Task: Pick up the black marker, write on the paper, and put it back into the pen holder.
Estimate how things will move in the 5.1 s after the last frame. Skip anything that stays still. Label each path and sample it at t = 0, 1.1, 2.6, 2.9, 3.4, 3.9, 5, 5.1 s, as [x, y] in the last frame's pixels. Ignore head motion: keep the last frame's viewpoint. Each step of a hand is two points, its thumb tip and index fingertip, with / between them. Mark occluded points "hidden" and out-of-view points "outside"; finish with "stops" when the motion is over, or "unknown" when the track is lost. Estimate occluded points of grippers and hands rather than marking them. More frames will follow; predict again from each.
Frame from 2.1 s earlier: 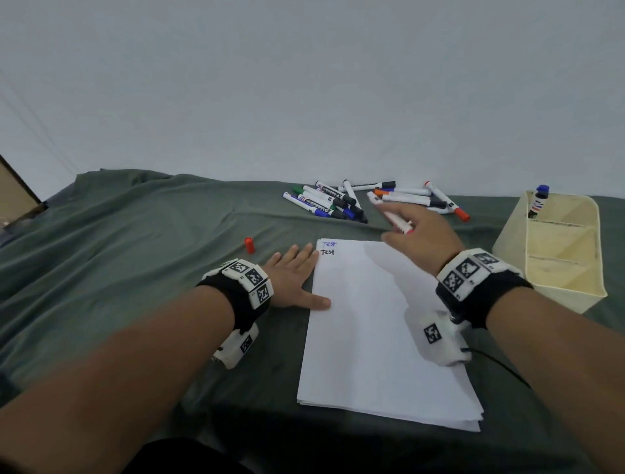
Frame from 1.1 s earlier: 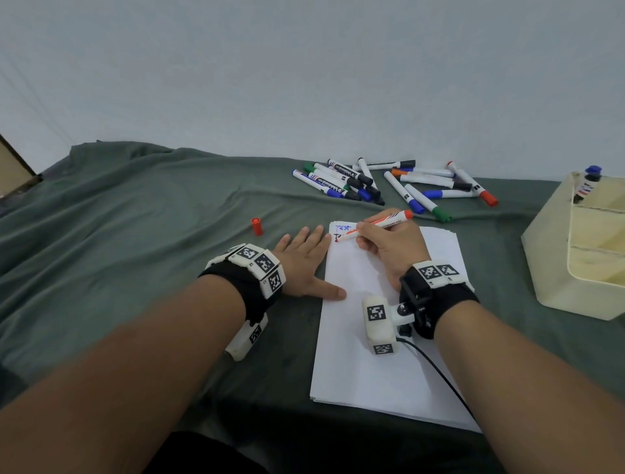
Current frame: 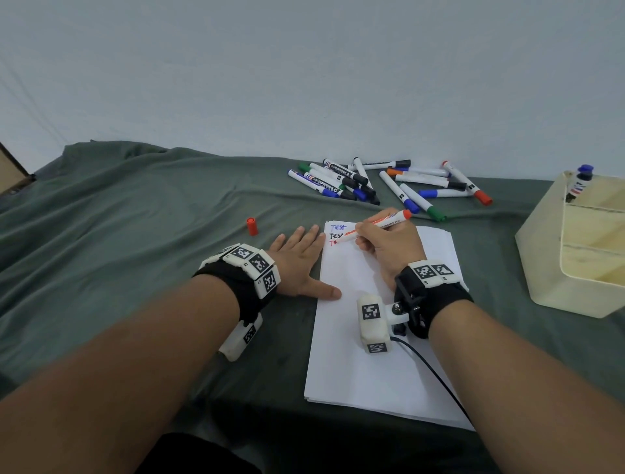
red marker: [375, 225] [384, 224] [388, 243] [387, 239] [391, 238] [396, 238] [513, 166] [592, 127]
red marker cap: [252, 226] [252, 226] hidden [327, 219] [343, 217] [357, 223] [473, 189] [538, 170]
left hand: [338, 294]/[323, 233] [338, 294]/[323, 234] [267, 222]/[270, 222] [323, 215]/[329, 217] [332, 213]/[335, 218] [348, 217]/[349, 222] [367, 272]/[338, 225] [367, 272]/[339, 225]
right hand: [360, 226]/[363, 227] [370, 226]/[371, 229] [393, 246]/[394, 238] [396, 244]/[395, 237] [400, 243]/[401, 237] [403, 244]/[405, 237] [536, 135]/[549, 120] [615, 87]/outside

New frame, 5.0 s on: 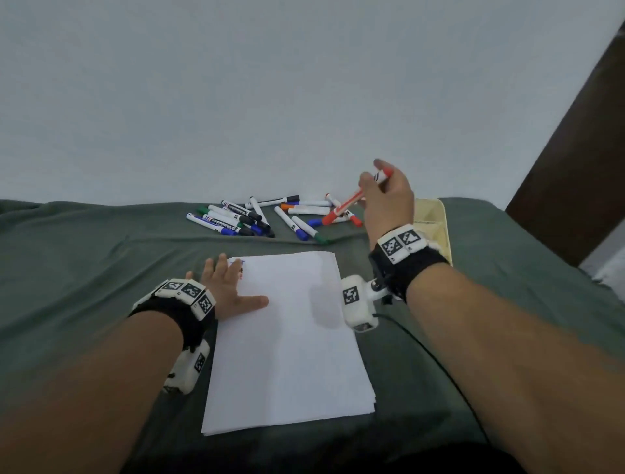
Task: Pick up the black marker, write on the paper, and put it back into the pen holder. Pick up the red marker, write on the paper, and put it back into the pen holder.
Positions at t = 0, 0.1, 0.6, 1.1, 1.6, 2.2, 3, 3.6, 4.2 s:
red marker: [355, 197] [393, 168] [414, 195] [409, 201] stops
red marker cap: [329, 218] [368, 200] hidden hidden hidden hidden hidden hidden hidden
black marker with printed label: [240, 210] [240, 210] [240, 210] [240, 210] [240, 210] [253, 222] [276, 242] [285, 259] [288, 255]
black marker cap: hidden hidden hidden hidden hidden hidden [258, 240] [211, 256] [170, 270]
left hand: [266, 299]/[238, 260] [266, 299]/[238, 259] [266, 299]/[237, 259] [266, 298]/[239, 259] [257, 272]/[232, 252] [252, 223]/[260, 216] [254, 252]/[253, 241] [275, 258]/[264, 264] [168, 276]/[172, 270]
right hand: [364, 175]/[371, 164] [398, 143]/[415, 120] [414, 179]/[411, 173] [317, 212]/[317, 186] [285, 288]/[294, 256] [286, 287]/[293, 257] [288, 262]/[289, 224] [287, 265]/[296, 269] [296, 260]/[305, 260]

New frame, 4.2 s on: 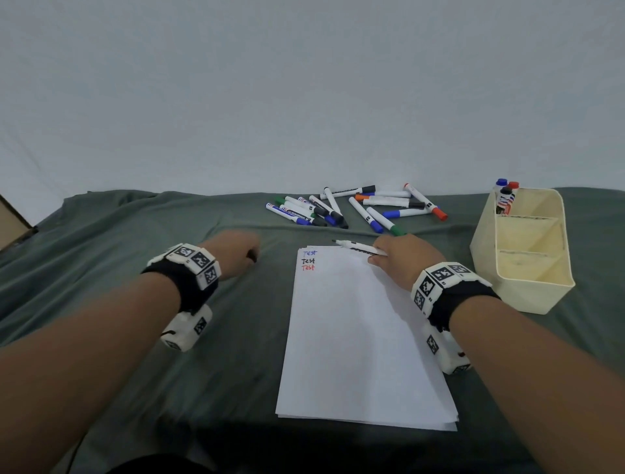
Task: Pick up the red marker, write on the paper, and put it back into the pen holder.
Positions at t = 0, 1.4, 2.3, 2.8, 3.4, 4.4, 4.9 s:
black marker with printed label: [361, 248] [353, 219] [344, 253] [344, 254] [346, 254] [352, 255] [358, 252]
black marker cap: [252, 255] [230, 268] stops
left hand: [250, 261]/[253, 256] [309, 310]/[303, 262] stops
right hand: [370, 254]/[379, 254] [344, 228]/[349, 208] [327, 252]/[327, 252] [327, 252]/[330, 255] [331, 252]/[334, 255] [340, 255]/[340, 256] [343, 250]/[341, 249]

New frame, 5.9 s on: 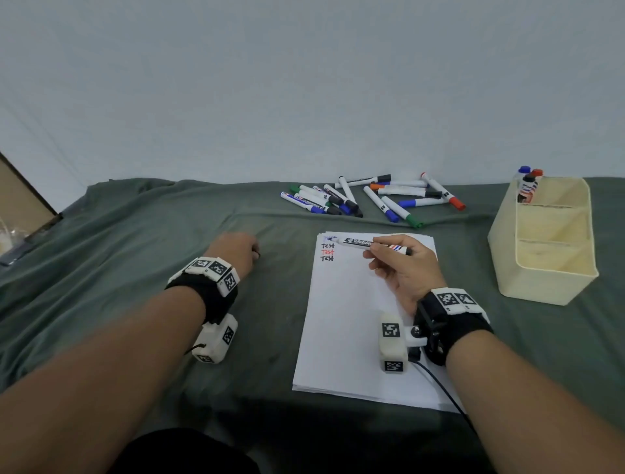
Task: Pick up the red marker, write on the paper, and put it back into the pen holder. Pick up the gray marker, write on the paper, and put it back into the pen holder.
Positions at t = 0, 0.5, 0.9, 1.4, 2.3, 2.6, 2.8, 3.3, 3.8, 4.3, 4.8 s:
black marker with printed label: [371, 244] [372, 246] [375, 244] [381, 241] [598, 113] [558, 167] [543, 180] [547, 190] stops
black marker cap: [257, 252] [324, 242] [337, 235] [347, 232] [556, 157] hidden hidden hidden hidden hidden hidden
black marker with plain gray-white barrel: [339, 195] [339, 195] [339, 195] [339, 195] [339, 195] [339, 195] [339, 195] [339, 195] [339, 195] [346, 201] [355, 208]
left hand: [254, 254]/[257, 252] [319, 243]/[322, 238] [329, 233]/[335, 236] [353, 268]/[332, 223] [352, 276]/[336, 240] [352, 276]/[336, 239] [353, 276]/[337, 239] [353, 276]/[337, 239] [352, 249]/[334, 233] [347, 213]/[353, 201] [333, 193]/[327, 191]
right hand: [371, 248]/[375, 243] [370, 250]/[373, 245] [372, 248]/[377, 241] [383, 244]/[392, 241] [607, 92]/outside [560, 159]/[564, 133] [545, 178]/[533, 176] [392, 217]/[399, 186] [375, 271]/[384, 237] stops

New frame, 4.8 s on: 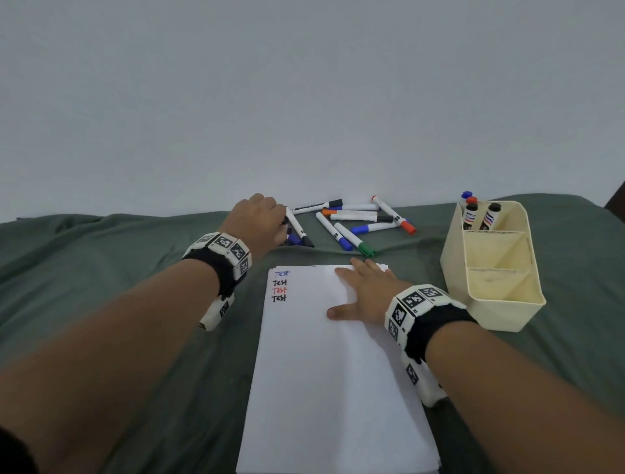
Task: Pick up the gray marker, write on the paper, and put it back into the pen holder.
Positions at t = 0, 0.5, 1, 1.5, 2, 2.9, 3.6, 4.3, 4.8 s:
black marker with plain gray-white barrel: [305, 242] [316, 254] [332, 268] [327, 271] [329, 269] [326, 228] [312, 273] stops
black marker cap: hidden [295, 251] [267, 255] [246, 257] [210, 277] [200, 282] stops
left hand: [281, 226]/[273, 223] [294, 260]/[299, 250] [322, 267]/[311, 273] [246, 260]/[244, 251] [206, 283]/[218, 265] [269, 364]/[265, 296] stops
right hand: [327, 312]/[337, 269] [331, 278]/[329, 241] [341, 272]/[349, 277] [342, 278]/[351, 280] [342, 275]/[352, 279] [313, 233]/[309, 222] [283, 288]/[290, 287] stops

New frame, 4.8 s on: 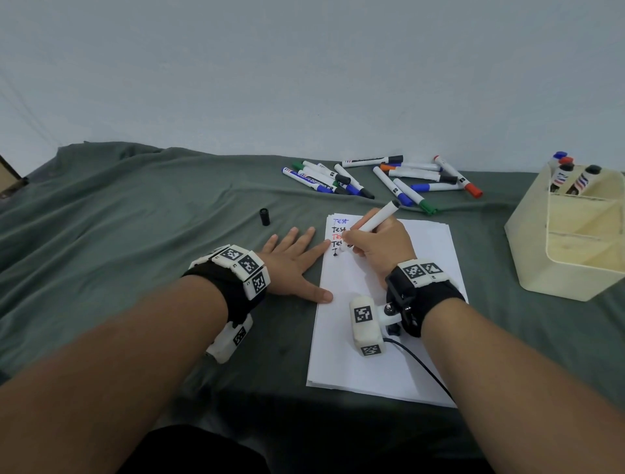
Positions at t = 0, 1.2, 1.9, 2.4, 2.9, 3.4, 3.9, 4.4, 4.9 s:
black marker with plain gray-white barrel: [374, 221] [378, 221] [381, 218] [383, 219] [392, 220] [418, 230] [397, 232] stops
black marker cap: [265, 217] [265, 217] [265, 217] [265, 217] [265, 217] [265, 217] [296, 217] [331, 217] [352, 226]
left hand: [332, 300]/[328, 241] [332, 300]/[328, 240] [331, 299]/[328, 241] [330, 299]/[328, 241] [330, 299]/[328, 241] [330, 299]/[328, 241] [290, 226]/[287, 203] [326, 209]/[321, 215] [346, 218]/[348, 224]
right hand: [346, 233]/[354, 234] [349, 230]/[358, 230] [355, 232]/[362, 230] [359, 234]/[365, 229] [363, 225]/[369, 226] [407, 226]/[404, 227] [396, 235]/[397, 227] stops

